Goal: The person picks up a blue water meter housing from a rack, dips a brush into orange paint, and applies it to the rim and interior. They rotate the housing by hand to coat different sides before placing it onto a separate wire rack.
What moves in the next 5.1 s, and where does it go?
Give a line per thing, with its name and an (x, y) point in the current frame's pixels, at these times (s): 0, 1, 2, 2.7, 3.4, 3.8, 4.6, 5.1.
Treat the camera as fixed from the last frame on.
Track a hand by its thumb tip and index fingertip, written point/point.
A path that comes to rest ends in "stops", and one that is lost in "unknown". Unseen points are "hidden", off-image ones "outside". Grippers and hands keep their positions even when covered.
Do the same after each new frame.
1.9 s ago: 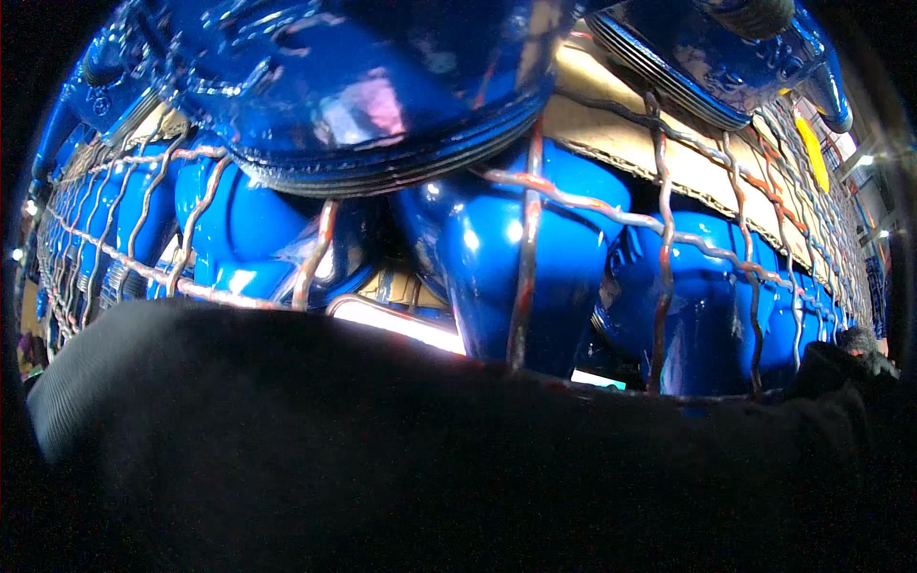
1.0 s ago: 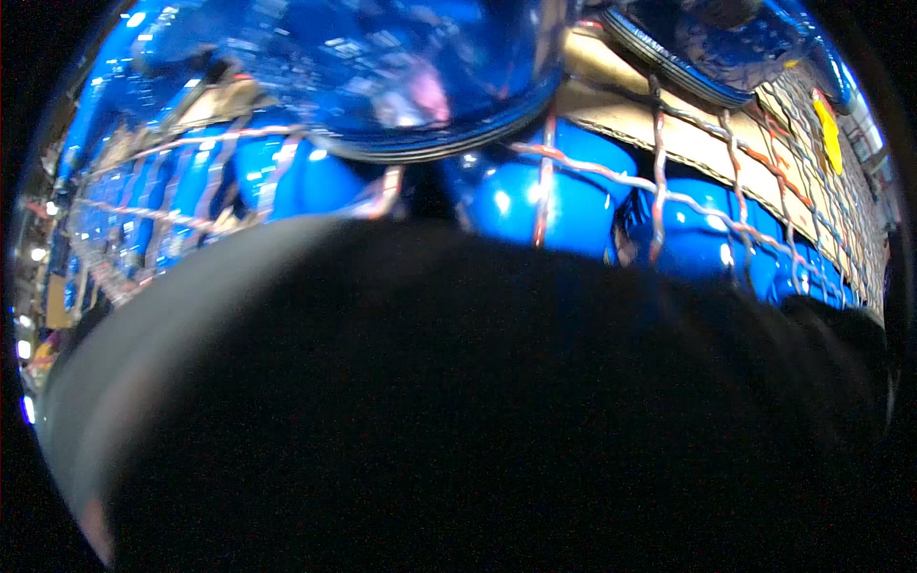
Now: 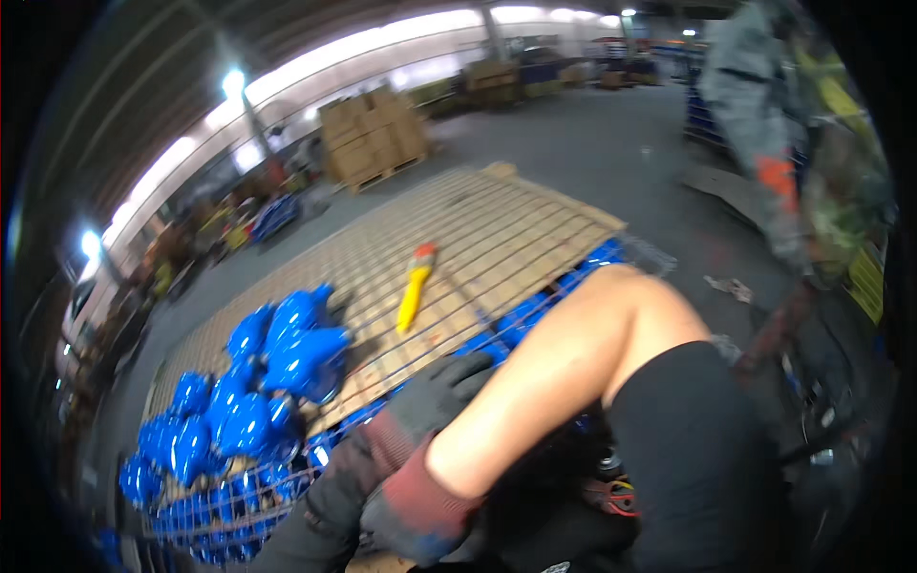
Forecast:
left hand: (480, 429)/(503, 382) (482, 410)/(506, 372) (473, 396)/(486, 362) outside/(466, 569) outside outside outside outside
right hand: (441, 537)/(430, 527) (376, 560)/(357, 550) (437, 428)/(435, 403) (458, 423)/(459, 396) (463, 384)/(436, 354) (478, 374)/(441, 349) (477, 356)/(439, 337) (461, 396)/(438, 367)

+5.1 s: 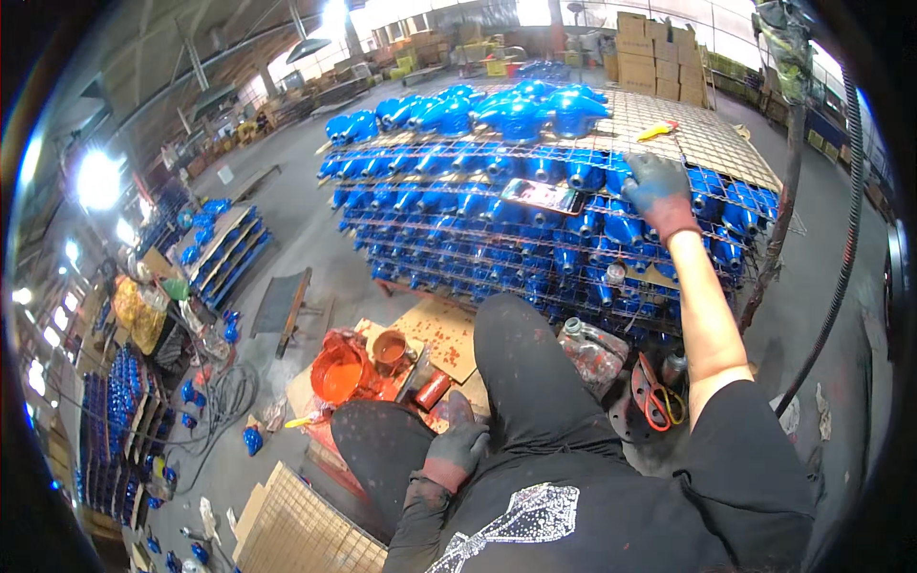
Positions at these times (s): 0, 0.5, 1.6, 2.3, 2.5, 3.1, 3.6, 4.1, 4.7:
left hand: (485, 440)/(484, 434) (420, 355)/(412, 340) (406, 347)/(400, 355) (424, 353)/(429, 363) (425, 359)/(436, 364) (426, 378)/(436, 381) (432, 376)/(441, 377) (431, 375)/(439, 374) (422, 365)/(437, 366)
right hand: (632, 180)/(629, 159) (440, 385)/(421, 363) (451, 401)/(425, 394) (589, 234)/(585, 233) (584, 226)/(584, 228) (585, 230)/(585, 230) (584, 231)/(583, 231) (585, 233)/(585, 233) (541, 299)/(535, 295)

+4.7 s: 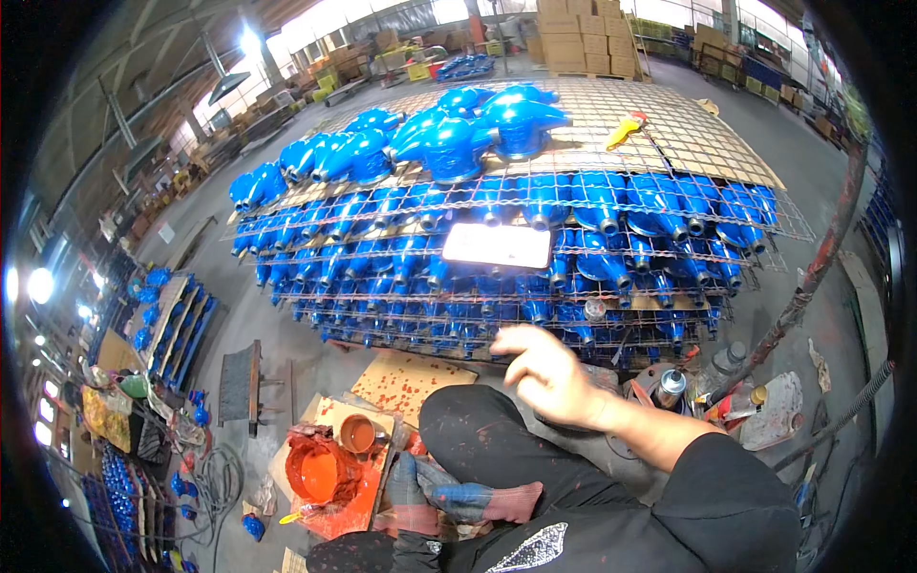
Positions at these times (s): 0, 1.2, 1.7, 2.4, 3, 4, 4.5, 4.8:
left hand: (401, 456)/(418, 451) (413, 424)/(390, 399) (362, 432)/(352, 420) (301, 458)/(297, 448) (322, 462)/(310, 450) (394, 442)/(380, 425) (399, 462)/(394, 448) (278, 487)/(274, 479)
right hand: (522, 382)/(514, 380) (389, 410)/(379, 378) (335, 433)/(321, 412) (315, 429)/(312, 424) (297, 423)/(293, 431) (299, 387)/(284, 397) (309, 385)/(305, 377) (328, 334)/(325, 355)

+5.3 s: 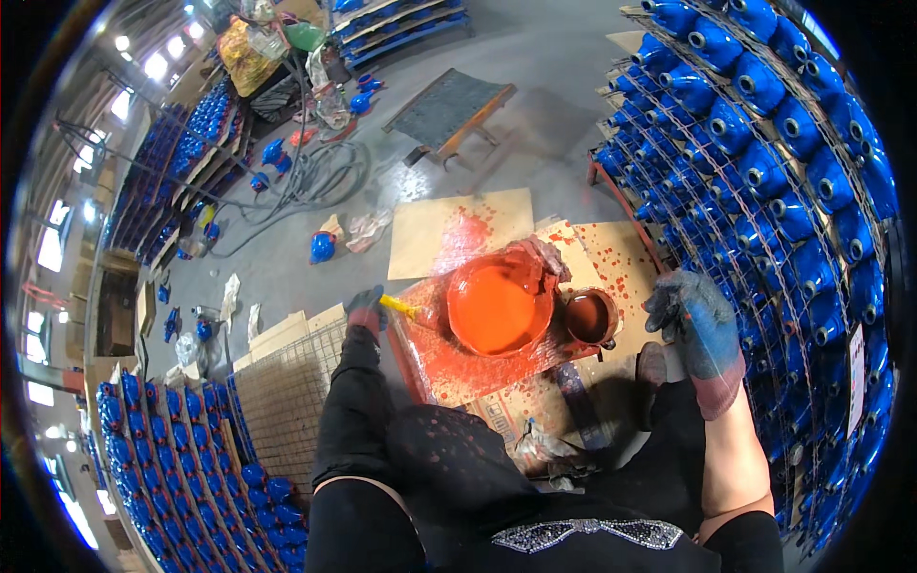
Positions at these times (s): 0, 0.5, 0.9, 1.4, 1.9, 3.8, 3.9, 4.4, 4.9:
small yellow-handled paintbrush: (408, 311) (398, 311) (404, 321) (378, 302) (668, 333) (707, 402) (709, 401) (695, 388) (692, 385)
left hand: (379, 285)/(382, 294) (359, 289)/(365, 294) (361, 288)/(365, 293) (314, 297)/(325, 303) (547, 259)/(540, 255) (599, 316)/(600, 307) (597, 317)/(598, 307) (581, 324)/(583, 313) (581, 329)/(581, 320)
right hand: (684, 290)/(659, 285) (677, 306)/(659, 296) (671, 312)/(651, 304) (655, 301)/(640, 284) (687, 271)/(671, 247) unknown

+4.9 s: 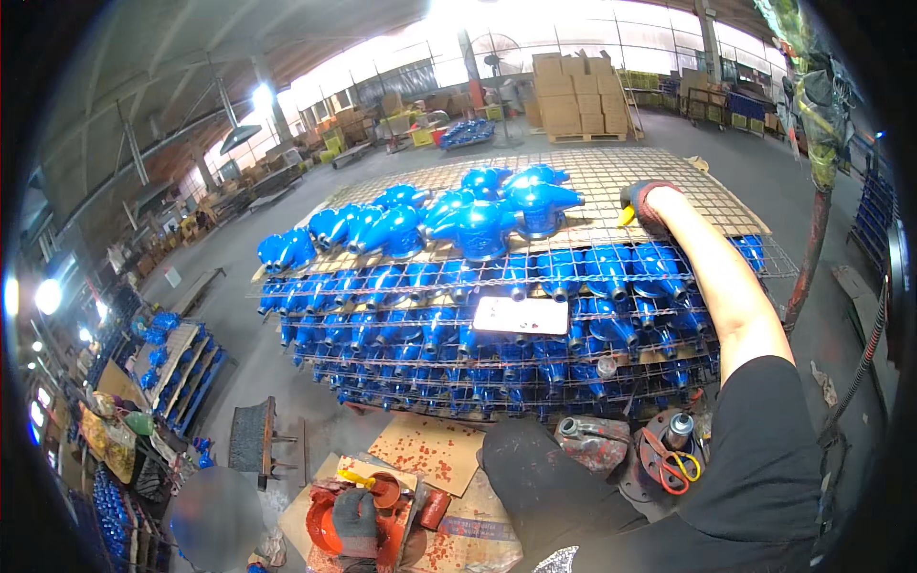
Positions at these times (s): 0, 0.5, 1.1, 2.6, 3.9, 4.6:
large yellow-handled paintbrush: (628, 215) (635, 217) (578, 173) (312, 427) (324, 507) (310, 473)
blue water meter housing: hidden hidden hidden (359, 507) (250, 541) (314, 521)
left hand: (368, 500)/(364, 496) (371, 500)/(367, 496) (369, 500)/(365, 495) (315, 513)/(349, 476) (242, 545)/(242, 525) (344, 527)/(293, 514)
right hand: (634, 221)/(629, 216) (648, 218)/(636, 209) (572, 185)/(560, 181) (315, 464)/(305, 457) (332, 514)/(322, 511) (305, 492)/(292, 477)

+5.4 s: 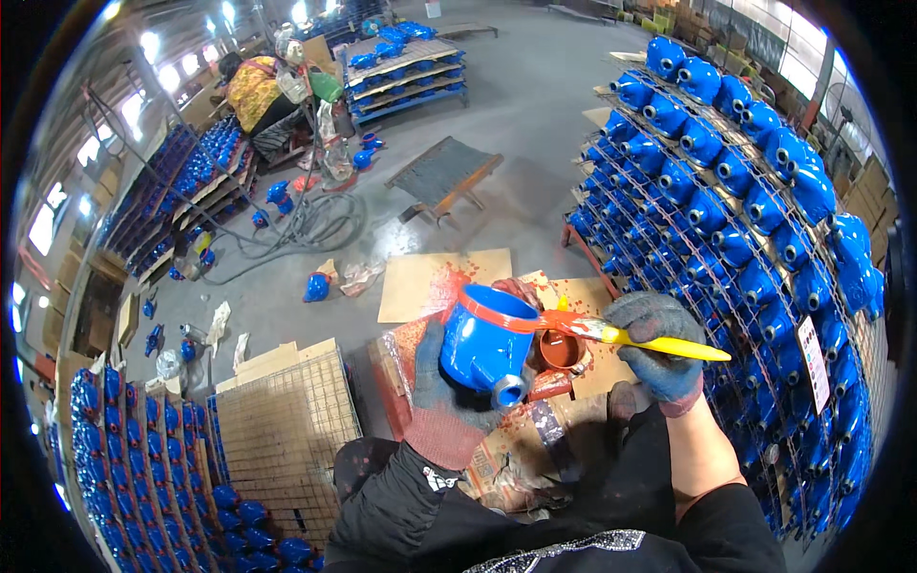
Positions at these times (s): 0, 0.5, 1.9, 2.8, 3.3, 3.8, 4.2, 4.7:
large yellow-handled paintbrush: (633, 338) (614, 292) (628, 377) (583, 321) (548, 380) (563, 427) (591, 311) (589, 281)
blue water meter housing: (487, 344) (543, 390) (494, 344) (444, 356) (433, 363) (423, 356) (455, 366) (447, 367)
left hand: (425, 319)/(493, 316) (523, 402)/(543, 374) (479, 339)/(495, 308) (387, 336)/(446, 323) (376, 349)/(432, 328) (387, 363)/(396, 312) (452, 399)/(422, 312) (414, 381)/(420, 325)
right hand: (615, 353)/(631, 336) (586, 311)/(592, 287) (601, 383)/(616, 366) (568, 339)/(581, 318) (532, 394)/(534, 382) (523, 444)/(529, 414) (559, 328)/(559, 316) (574, 281)/(572, 280)

